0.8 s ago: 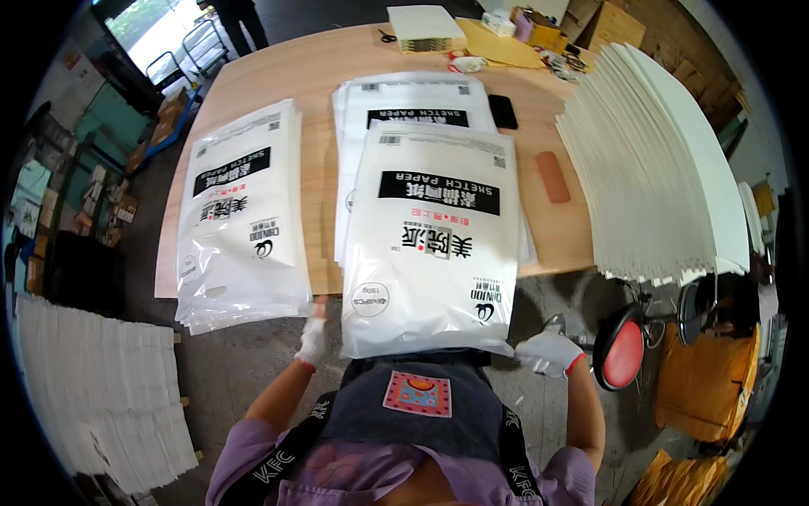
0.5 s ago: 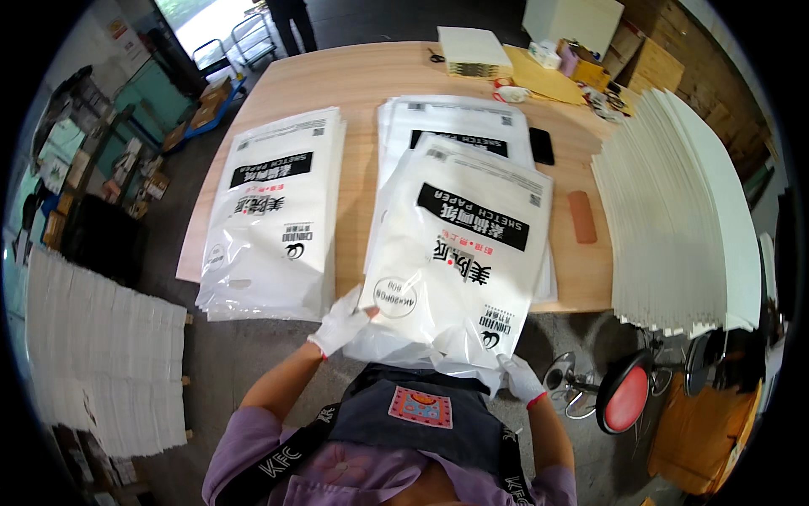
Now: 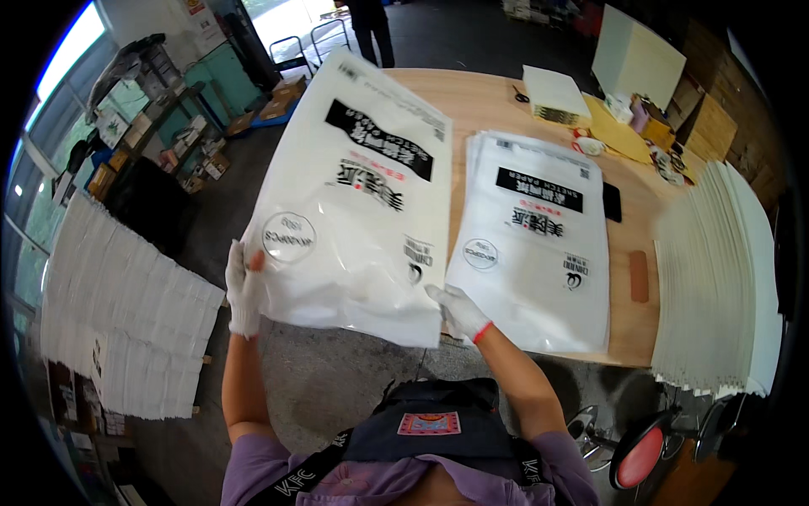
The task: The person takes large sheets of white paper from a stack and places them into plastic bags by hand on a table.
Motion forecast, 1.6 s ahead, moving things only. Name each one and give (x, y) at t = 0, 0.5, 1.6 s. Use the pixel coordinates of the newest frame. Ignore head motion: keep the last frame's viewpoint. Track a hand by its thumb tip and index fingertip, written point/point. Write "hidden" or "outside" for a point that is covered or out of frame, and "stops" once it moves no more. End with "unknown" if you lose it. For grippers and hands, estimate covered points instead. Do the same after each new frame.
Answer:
filled plastic bag of sketch paper: (356, 202) (358, 221) (368, 252)
left hand: (259, 257)/(253, 242) (291, 272)/(282, 256) (727, 327)/(716, 319)
right hand: (430, 290)/(421, 293) (430, 348)/(424, 336) (761, 349)/(766, 339)

